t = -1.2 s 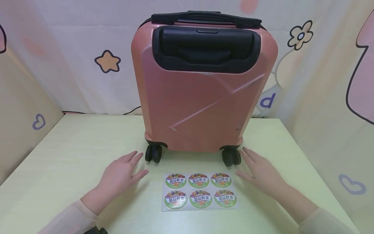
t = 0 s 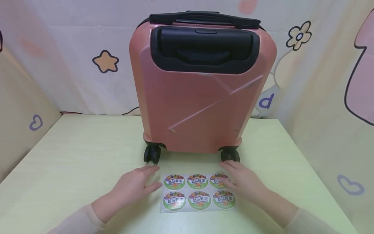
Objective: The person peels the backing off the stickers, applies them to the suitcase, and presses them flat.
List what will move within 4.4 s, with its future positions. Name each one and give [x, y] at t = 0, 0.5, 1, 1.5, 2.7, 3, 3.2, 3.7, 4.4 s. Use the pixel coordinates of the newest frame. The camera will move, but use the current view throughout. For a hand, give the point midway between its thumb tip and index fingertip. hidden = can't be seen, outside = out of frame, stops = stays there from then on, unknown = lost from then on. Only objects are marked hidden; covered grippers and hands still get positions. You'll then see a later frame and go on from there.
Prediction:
round fruit label sticker: [175, 181] [175, 181] [175, 181] [175, 181] [174, 180] [175, 179] [175, 178] [176, 178] [181, 175]
left hand: [164, 172] [167, 174] [166, 175] [166, 177] [169, 177] [170, 170] [168, 167] [171, 176] [175, 175]
right hand: [219, 168] [210, 173] [202, 178] [199, 180] [201, 183] [202, 184] [201, 182] [199, 181] [184, 177]

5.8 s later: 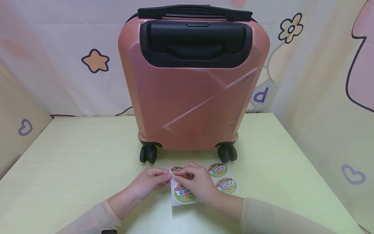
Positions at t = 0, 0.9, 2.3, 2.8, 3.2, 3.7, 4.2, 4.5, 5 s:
round fruit label sticker: [180, 174] [179, 171] [183, 167] [185, 166] [186, 165] [187, 163] [189, 161] [188, 164] [188, 165]
left hand: [177, 172] [173, 172] [171, 173] [170, 173] [170, 173] [168, 173] [168, 173] [168, 175] [166, 171]
right hand: [177, 173] [180, 169] [188, 161] [191, 159] [192, 158] [193, 157] stops

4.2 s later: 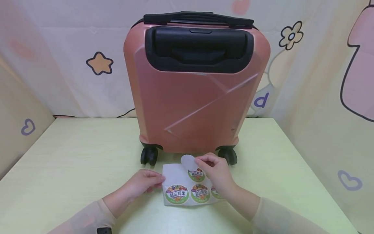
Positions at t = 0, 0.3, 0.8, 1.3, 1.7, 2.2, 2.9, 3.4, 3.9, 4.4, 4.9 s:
round fruit label sticker: [189, 163] [188, 167] [188, 167] [190, 162] [187, 160] [187, 159] [183, 156] [183, 159] [182, 159] [181, 153] [184, 152]
left hand: [169, 175] [168, 177] [167, 172] [177, 169] [183, 166] [183, 164] [176, 159] [175, 162] [174, 161] [169, 149] [150, 120]
right hand: [196, 158] [197, 158] [196, 159] [195, 157] [190, 160] [189, 162] [193, 157] [195, 154] [196, 156] [196, 153] [198, 153]

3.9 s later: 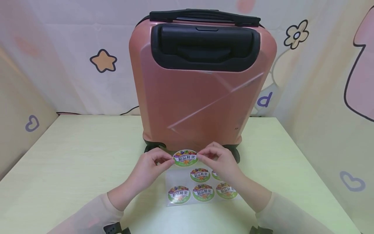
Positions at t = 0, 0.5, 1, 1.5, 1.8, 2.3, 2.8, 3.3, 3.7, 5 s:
round fruit label sticker: [185, 157] [184, 152] [187, 150] [186, 148] [187, 139] [181, 122] [172, 103] [167, 94] [164, 89] [162, 86]
left hand: [177, 159] [172, 147] [154, 118] [156, 104] [158, 101] [157, 103] [146, 94] [144, 86] [146, 83] [146, 84]
right hand: [199, 155] [199, 152] [201, 152] [200, 149] [203, 142] [199, 127] [190, 111] [185, 101] [182, 97] [180, 92]

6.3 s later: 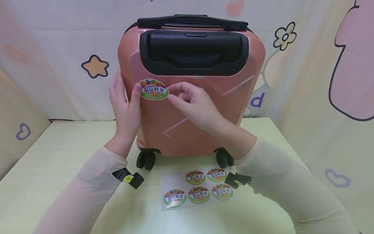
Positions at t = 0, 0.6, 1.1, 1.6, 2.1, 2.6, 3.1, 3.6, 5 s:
left hand: [138, 78] [137, 77] [144, 96] [157, 94] [158, 101] [160, 107] [159, 93] [160, 94] [166, 99]
right hand: [172, 96] [181, 91] [193, 85] [192, 85] unknown

